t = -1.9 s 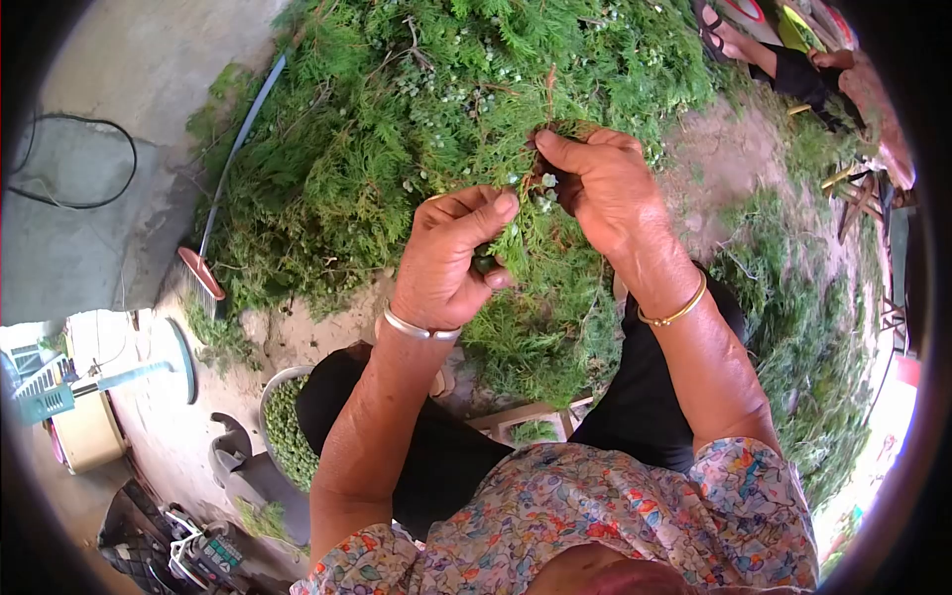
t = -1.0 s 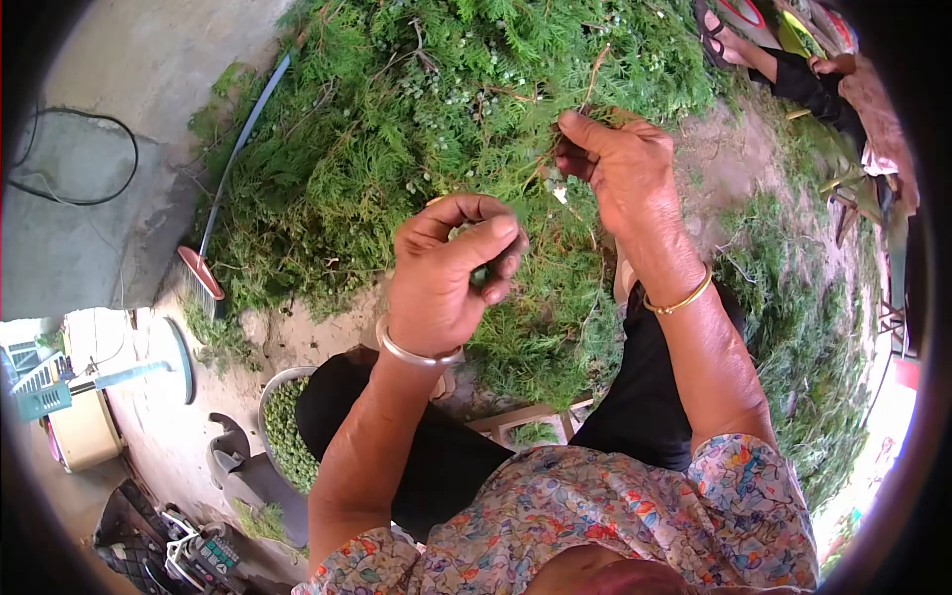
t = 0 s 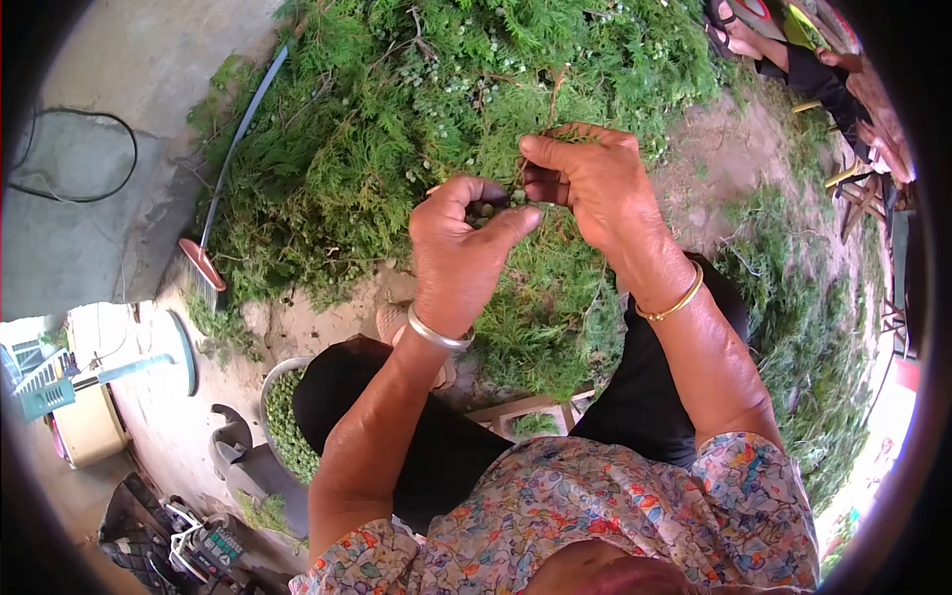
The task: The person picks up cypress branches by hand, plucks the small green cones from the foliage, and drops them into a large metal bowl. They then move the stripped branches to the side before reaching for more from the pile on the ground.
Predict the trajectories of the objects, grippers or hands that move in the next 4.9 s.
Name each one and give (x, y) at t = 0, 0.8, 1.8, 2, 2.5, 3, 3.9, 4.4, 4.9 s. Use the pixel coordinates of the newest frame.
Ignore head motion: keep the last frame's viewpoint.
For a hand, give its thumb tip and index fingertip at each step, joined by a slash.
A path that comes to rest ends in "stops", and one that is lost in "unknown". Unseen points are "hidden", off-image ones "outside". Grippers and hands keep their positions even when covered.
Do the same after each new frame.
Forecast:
cypress sprig with brown stem: (538, 143) (499, 143) (560, 114) (538, 137) hidden hidden hidden hidden hidden
handful of small green cones: (479, 213) (469, 207) (425, 209) (412, 204) (442, 203) (472, 222) (272, 465) hidden hidden
left hand: (519, 209)/(510, 208) (502, 201)/(497, 192) (370, 175)/(432, 162) (335, 173)/(414, 153) (343, 176)/(449, 154) (453, 184)/(467, 177) (253, 452)/(260, 452) (238, 397)/(241, 397) (456, 256)/(458, 260)
right hand: (530, 135)/(534, 143) (503, 166)/(500, 160) (547, 117)/(544, 120) (524, 167)/(527, 160) (486, 225)/(490, 206) (497, 214)/(505, 221) (538, 275)/(530, 240) (556, 257)/(563, 234) (598, 295)/(581, 263)

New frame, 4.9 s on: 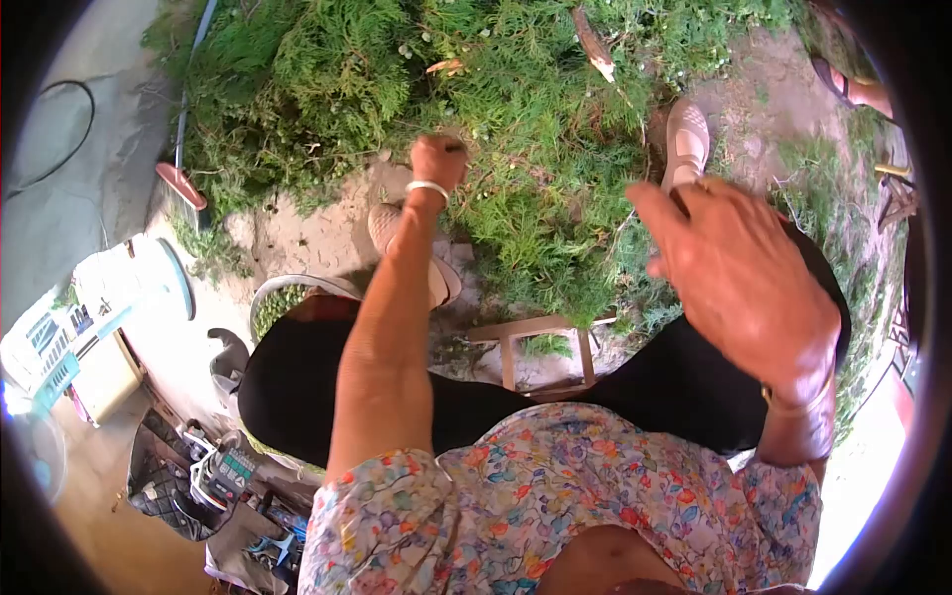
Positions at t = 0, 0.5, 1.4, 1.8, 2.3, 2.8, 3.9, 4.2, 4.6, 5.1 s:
handful of small green cones: hidden hidden hidden hidden (456, 177) hidden hidden hidden (543, 172) hidden
left hand: (464, 149)/(467, 154) (496, 137)/(469, 127) (462, 175)/(458, 172) (517, 164)/(507, 164) (450, 161)/(450, 159) (456, 136)/(451, 138) (611, 126)/(611, 119) (613, 125)/(608, 116) (548, 152)/(545, 154) (573, 203)/(574, 175)
right hand: (675, 255)/(658, 201) (666, 283)/(640, 208) (685, 276)/(646, 216) (676, 274)/(638, 216) (660, 286)/(623, 224) (656, 272)/(618, 209) (681, 275)/(660, 218) (693, 274)/(679, 219) (694, 294)/(674, 238) (677, 291)/(646, 231)

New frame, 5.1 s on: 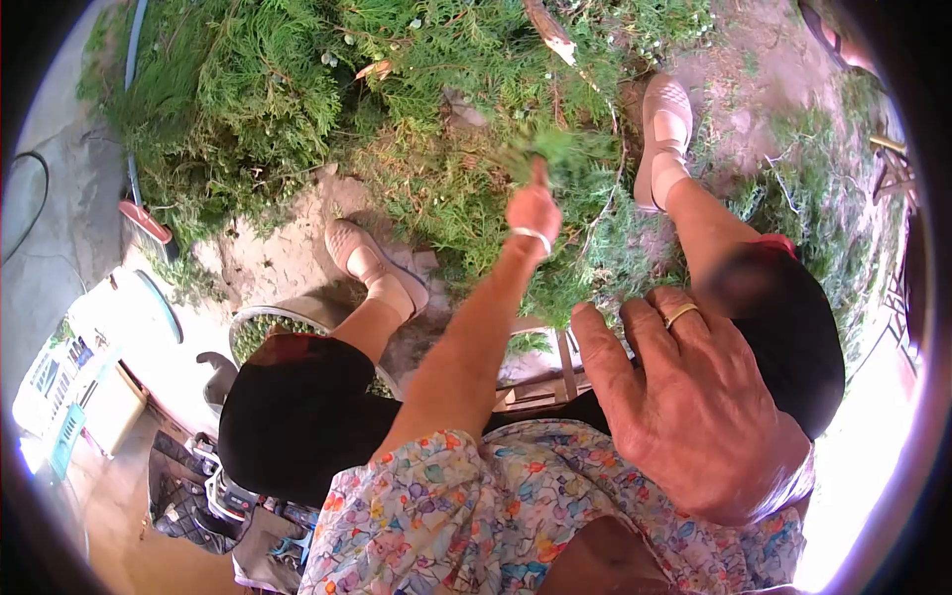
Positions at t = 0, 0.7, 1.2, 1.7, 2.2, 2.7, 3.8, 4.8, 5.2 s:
handful of small green cones: hidden hidden (483, 161) hidden hidden hidden hidden (552, 407) (414, 529)
bunch of stripped cypress foliage: (479, 250) (479, 250) (479, 250) (522, 262) (587, 289) (549, 330) stops
left hand: (538, 202)/(538, 169) (512, 128)/(503, 123) (481, 137)/(485, 141) (471, 236)/(438, 212) (670, 303)/(668, 288) (425, 190)/(417, 195) (627, 228)/(622, 218) (585, 380)/(596, 381) (400, 533)/(417, 525)
right hand: (632, 381)/(598, 312) (642, 384)/(615, 319) (633, 394)/(610, 332) (638, 398)/(603, 333) (663, 390)/(637, 320) (642, 389)/(611, 309) (766, 316)/(762, 242) (611, 407)/(603, 363) (613, 425)/(615, 404)

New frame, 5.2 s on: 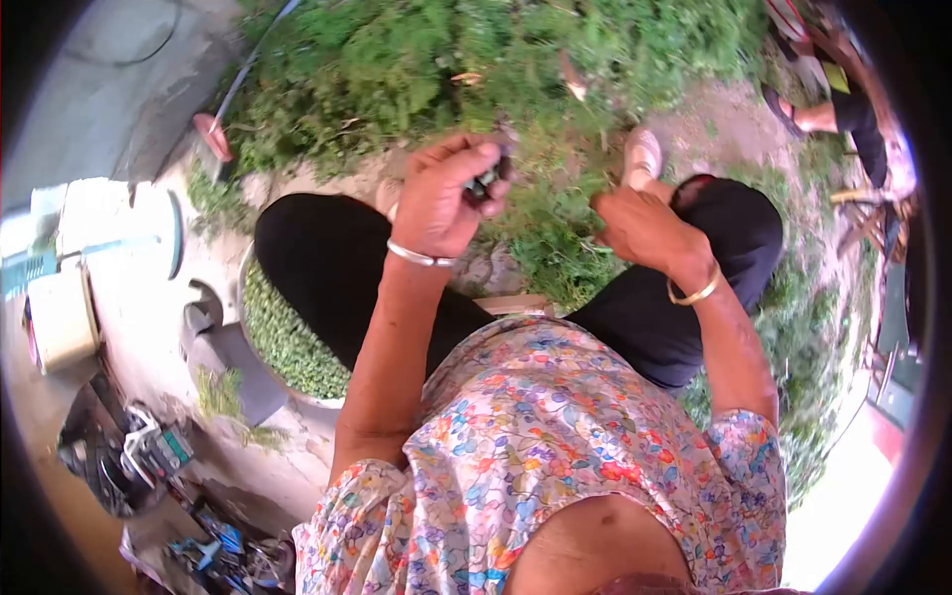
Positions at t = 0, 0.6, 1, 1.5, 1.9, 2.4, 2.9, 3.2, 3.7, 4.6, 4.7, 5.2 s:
handful of small green cones: (483, 180) (253, 352) hidden hidden hidden hidden hidden hidden hidden hidden hidden hidden
leafy green cypress branch: hidden hidden hidden hidden hidden hidden hidden hidden hidden (407, 19) (410, 24) outside
left hand: (488, 145)/(499, 148) (222, 337)/(242, 335) (301, 326)/(281, 324) (312, 328)/(280, 319) (314, 328)/(280, 320) (310, 328)/(279, 322) (312, 330)/(280, 324) (293, 331)/(279, 329) (280, 228)/(275, 228) (423, 34)/(371, 22) (416, 41)/(385, 34) (401, 1)/outside
right hand: (608, 236)/(607, 214) (573, 294)/(566, 266) (580, 312)/(573, 281) (562, 359)/(563, 325) (533, 357)/(538, 334) (580, 387)/(586, 351) (595, 382)/(607, 344) (591, 349)/(598, 308) (573, 216)/(574, 189) (562, 118)/(555, 103) (571, 125)/(556, 107) (578, 103)/(568, 88)

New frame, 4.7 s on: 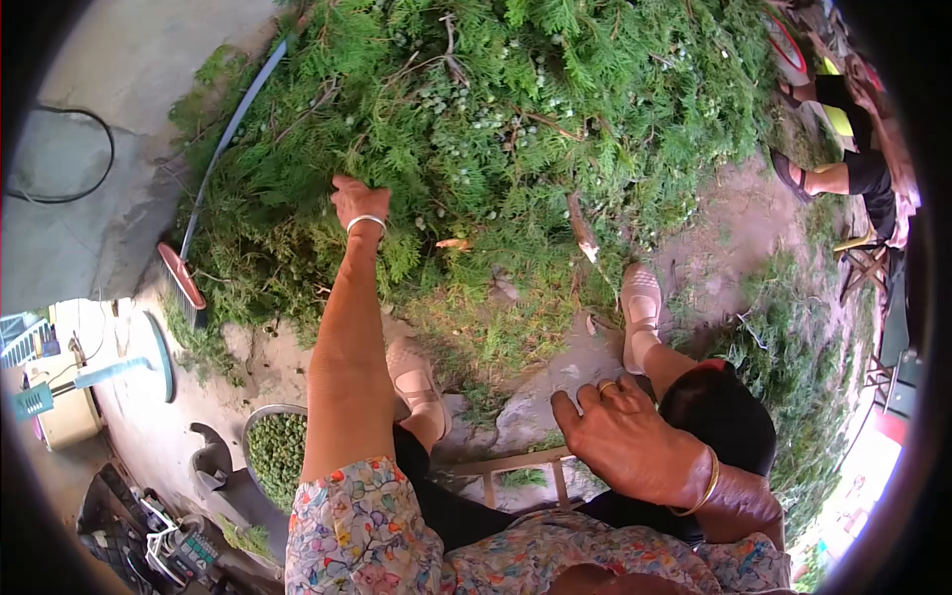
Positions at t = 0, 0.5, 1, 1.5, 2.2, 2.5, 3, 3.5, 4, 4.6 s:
leafy green cypress branch: (375, 164) (362, 181) (423, 280) (545, 355) hidden hidden hidden hidden hidden hidden
forked cypress sprig with cones: hidden hidden hidden hidden (511, 222) (523, 249) (672, 272) (657, 311) (589, 378) (580, 400)
left hand: (385, 189)/(345, 178) (350, 204)/(306, 183) (444, 306)/(453, 286) (527, 402)/(527, 367) (494, 243)/(485, 214) (488, 259)/(477, 254) (629, 348)/(639, 300) (473, 275)/(470, 256) (537, 336)/(545, 301) (309, 252)/(343, 292)
right hand: (596, 435)/(580, 406) (608, 413)/(599, 390) (582, 345)/(591, 282) (648, 302)/(652, 263) (693, 296)/(692, 271) (700, 299)/(690, 284) (653, 280)/(653, 314) (703, 262)/(708, 294) (594, 408)/(634, 425) (607, 401)/(610, 402)

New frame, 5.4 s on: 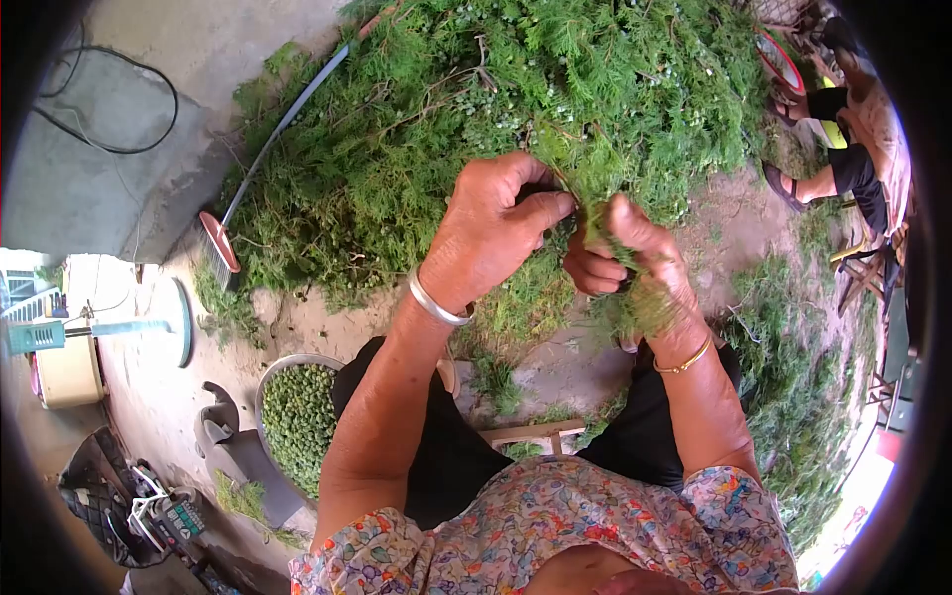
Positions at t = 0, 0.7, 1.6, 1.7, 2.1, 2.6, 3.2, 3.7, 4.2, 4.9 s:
forked cypress sprig with cones: (607, 223) (630, 233) (630, 220) (645, 220) (662, 226) (652, 238) (500, 380) stops
handful of small green cones: (439, 154) (450, 149) (517, 188) (521, 191) (550, 211) (416, 153) (362, 164) hidden hidden hidden
left hand: (560, 204)/(557, 205) (431, 120)/(455, 124) (531, 164)/(533, 162) (505, 150)/(510, 149) (538, 159)/(551, 187) (410, 125)/(434, 123) (341, 133)/(365, 135) (277, 377)/(275, 379) (324, 297)/(314, 282) (426, 158)/(382, 143)
right hand: (642, 192)/(621, 244) (631, 175)/(622, 226) (654, 182)/(658, 257) (658, 187)/(658, 260) (671, 186)/(682, 254) (635, 219)/(628, 264) (570, 377)/(562, 363) (568, 358)/(561, 329) (562, 338)/(547, 311) (582, 324)/(566, 293)

